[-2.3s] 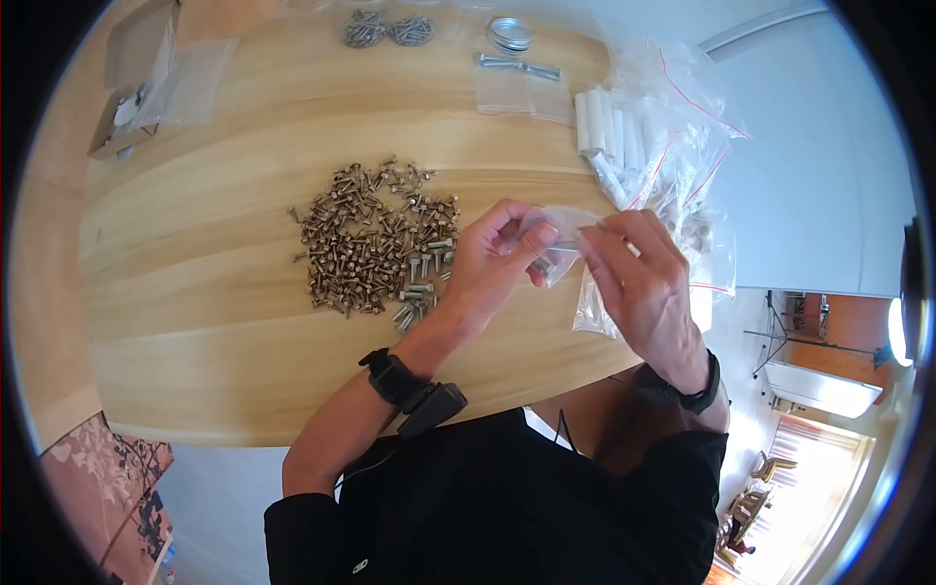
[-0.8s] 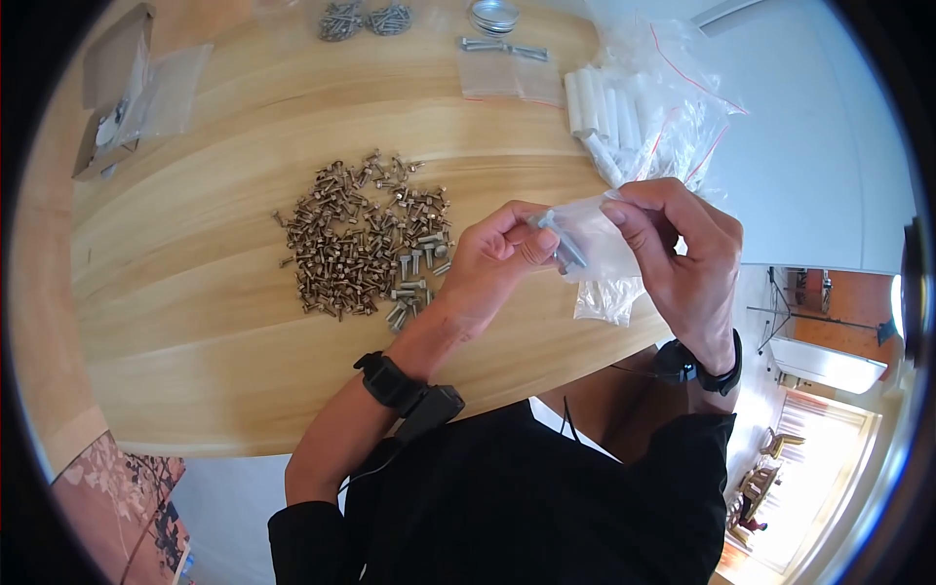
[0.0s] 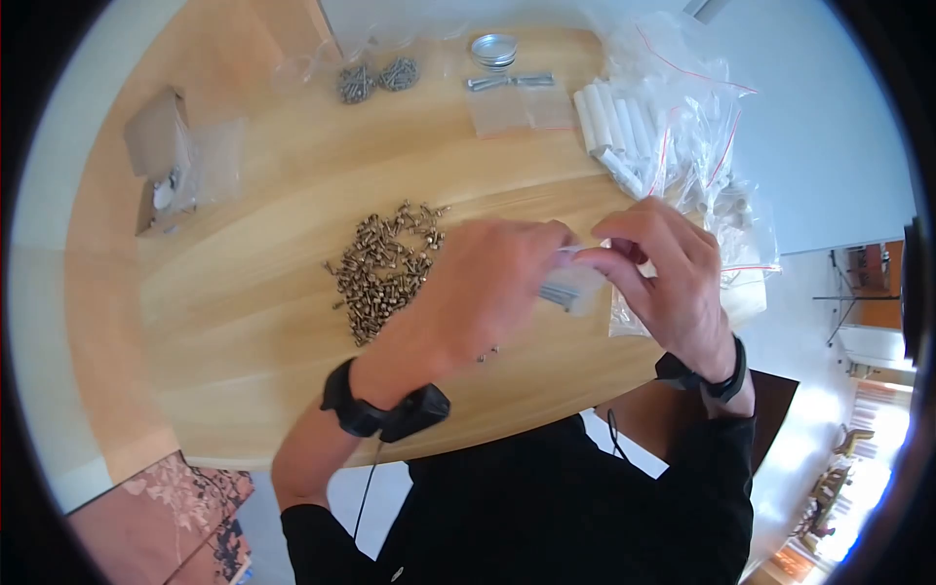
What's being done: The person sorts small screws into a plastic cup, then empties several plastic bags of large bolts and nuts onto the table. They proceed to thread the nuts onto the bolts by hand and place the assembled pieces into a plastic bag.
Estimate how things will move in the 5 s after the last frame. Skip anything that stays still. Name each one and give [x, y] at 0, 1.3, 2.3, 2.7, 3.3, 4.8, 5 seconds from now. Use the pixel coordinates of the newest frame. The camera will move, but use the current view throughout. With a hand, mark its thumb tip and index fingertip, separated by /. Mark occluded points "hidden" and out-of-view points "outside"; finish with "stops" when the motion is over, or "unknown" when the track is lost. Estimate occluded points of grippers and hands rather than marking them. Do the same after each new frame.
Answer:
small clear zip bag of long bolts: [567, 284] [451, 110] stops
short silver hex bolt: hidden [479, 356] [479, 356] [479, 356] [516, 344] [514, 242] [514, 243]
left hand: [559, 263]/[562, 240] [475, 134]/[446, 97] [481, 168]/[463, 123] [448, 341]/[449, 309] [463, 367]/[460, 338] [484, 252]/[499, 235] [496, 255]/[507, 245]
right hand: [580, 271]/[596, 256] [596, 330]/[608, 326] [592, 334]/[601, 327] [528, 358]/[529, 330] [516, 354]/[509, 329] [519, 227]/[508, 208] [517, 224]/[498, 213]

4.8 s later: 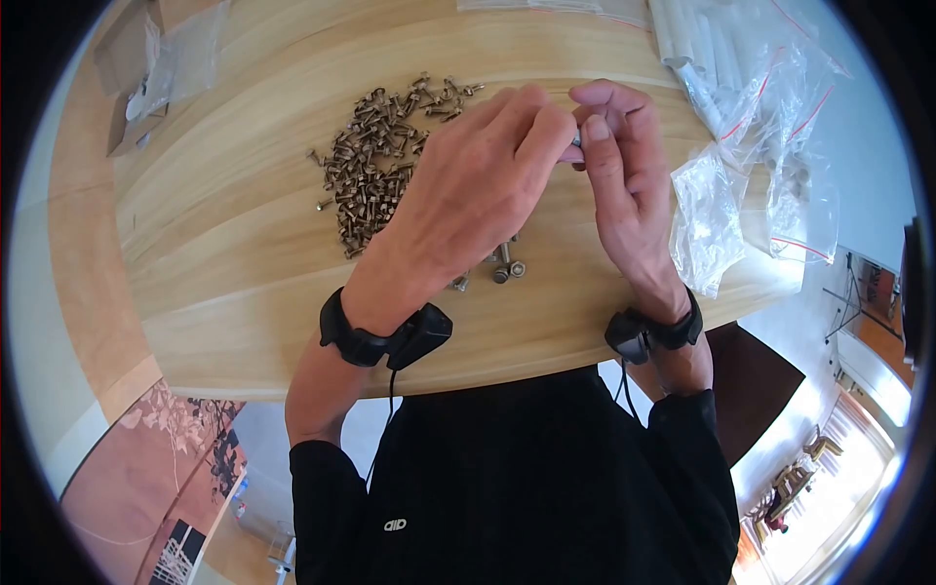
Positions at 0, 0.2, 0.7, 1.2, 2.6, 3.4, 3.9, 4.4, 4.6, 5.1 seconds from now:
short silver hex bolt: [507, 209] [507, 209] [507, 209] [507, 209] [507, 209] [507, 209] [516, 187] [526, 178] [535, 185] [538, 194]
left hand: [531, 148]/[562, 127] [549, 154]/[573, 143] [564, 158]/[556, 153] [527, 149]/[565, 130] [541, 146]/[558, 124] [358, 83]/[405, 104] [402, 108]/[426, 131] [527, 194]/[513, 172] [528, 192]/[526, 177] [529, 200]/[532, 183]
right hand: [591, 122]/[576, 94] [588, 118]/[560, 98] [600, 114]/[564, 94] [598, 111]/[560, 87] [584, 128]/[543, 110] [507, 190]/[517, 178] [521, 197]/[524, 177] [537, 172]/[536, 165] [541, 159]/[535, 140] [551, 168]/[532, 140]

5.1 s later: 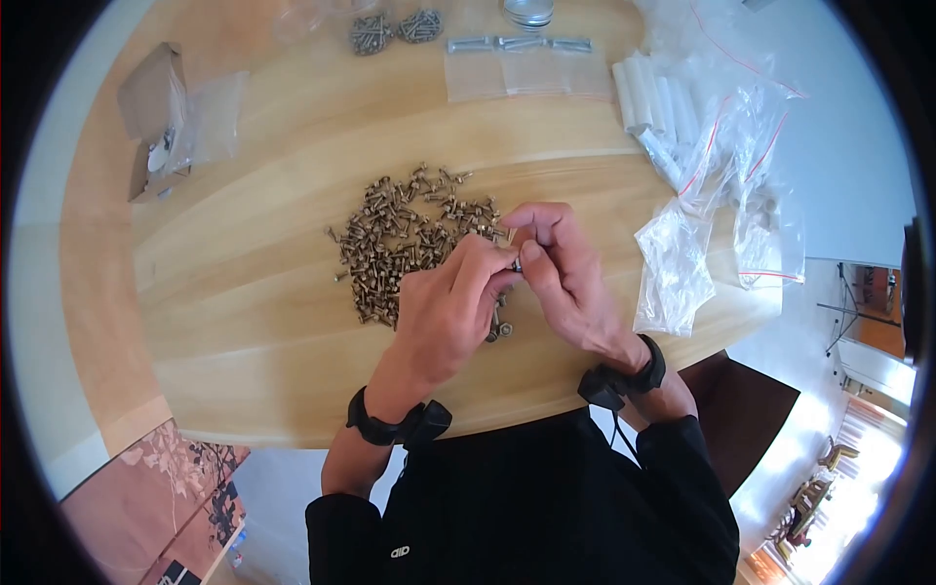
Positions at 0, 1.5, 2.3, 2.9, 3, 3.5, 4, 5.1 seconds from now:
short silver hex bolt: [505, 329] [505, 329] [505, 329] [505, 329] [505, 329] [504, 327] [525, 288] hidden
silver hex nut: [513, 266] [507, 258] [509, 262] [501, 253] [454, 233] hidden hidden hidden
left hand: [510, 272]/[511, 260] [503, 266]/[500, 248] [498, 269]/[500, 252] [496, 268]/[491, 246] [465, 246]/[456, 244] [395, 202]/[427, 233] [507, 279]/[506, 306] [512, 271]/[526, 301]
right hand: [526, 246]/[511, 223] [517, 242]/[491, 225] [515, 237]/[487, 228] [526, 222]/[497, 214] [523, 243]/[498, 242] [507, 331]/[507, 311] [510, 309]/[520, 275] [507, 289]/[531, 264]

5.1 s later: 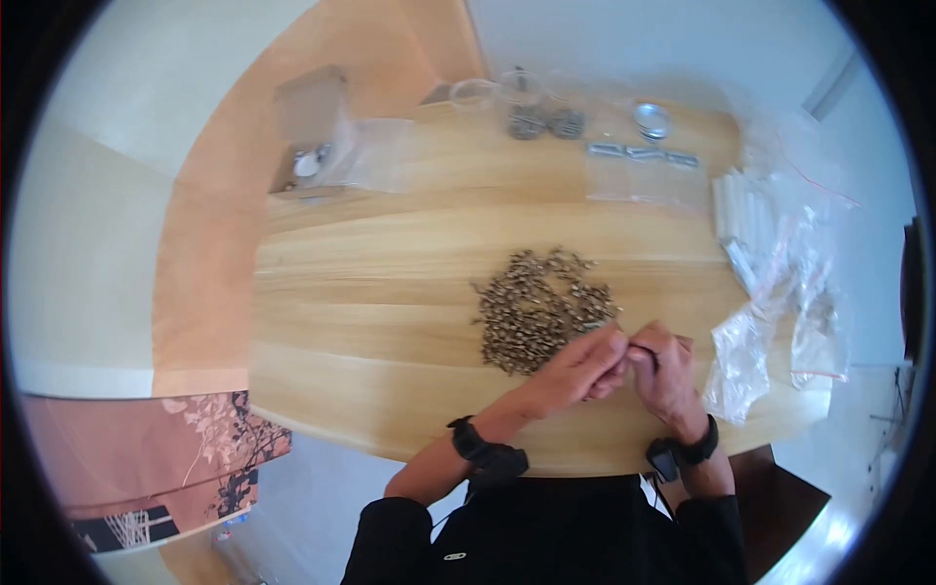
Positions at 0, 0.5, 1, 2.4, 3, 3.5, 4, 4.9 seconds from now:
left hand: [622, 342]/[626, 367] [617, 337]/[612, 366] [617, 351]/[614, 342] [619, 354]/[624, 339] [619, 351]/[621, 341] [621, 348]/[622, 338] stops
right hand: [612, 356]/[634, 340] [609, 362]/[625, 344] [629, 331]/[617, 358] [635, 335]/[637, 345] [628, 333]/[628, 343] [631, 331]/[631, 343] [629, 328]/[631, 343] [629, 318]/[614, 307]

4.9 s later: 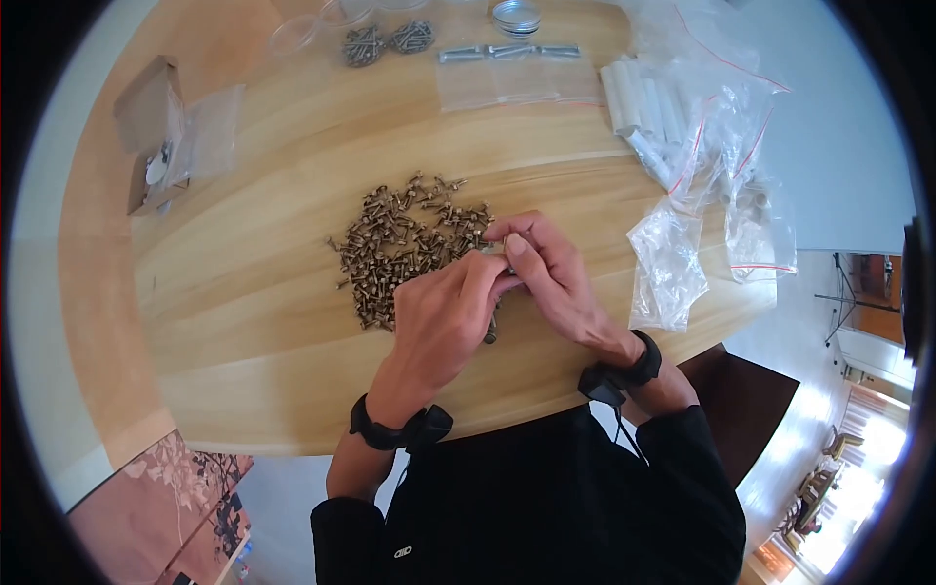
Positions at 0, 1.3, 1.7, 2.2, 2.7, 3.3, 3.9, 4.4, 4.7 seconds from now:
short silver hex bolt with nut: hidden [485, 337] [485, 337] [485, 337] [480, 326] [469, 325] [502, 267] [508, 275] [510, 274]
left hand: [506, 276]/[503, 263] [390, 223]/[409, 243] [359, 218]/[381, 206] [370, 214]/[388, 205] [384, 210]/[398, 203] [400, 211]/[417, 210] [496, 269]/[496, 284] [508, 274]/[501, 273] [503, 273]/[500, 271]
right hand: [515, 240]/[495, 229] [522, 233]/[515, 266] [489, 287]/[495, 276] [554, 227]/[547, 253] [488, 348]/[506, 325] [471, 336]/[480, 317] [504, 271]/[508, 252] [523, 262]/[504, 281] [524, 269]/[525, 273]

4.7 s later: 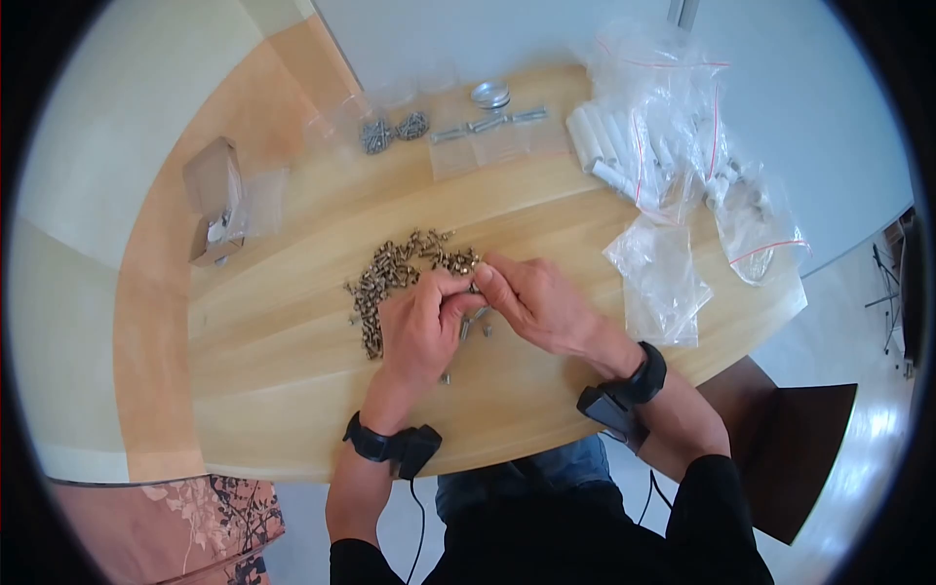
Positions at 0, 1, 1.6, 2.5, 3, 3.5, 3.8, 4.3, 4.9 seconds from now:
short silver hex bolt with nut: [475, 287] [475, 287] [484, 269] stops
left hand: [472, 288]/[462, 281] [476, 289]/[464, 281] [477, 271]/[471, 260] [481, 284]/[470, 269] stops
right hand: [477, 273]/[491, 287] [479, 261]/[484, 291] [491, 245]/[490, 280] [482, 253]/[491, 287] [484, 254]/[483, 290] [485, 244]/[485, 282] [474, 252]/[483, 284] [484, 241]/[471, 247] [482, 248]/[466, 257]

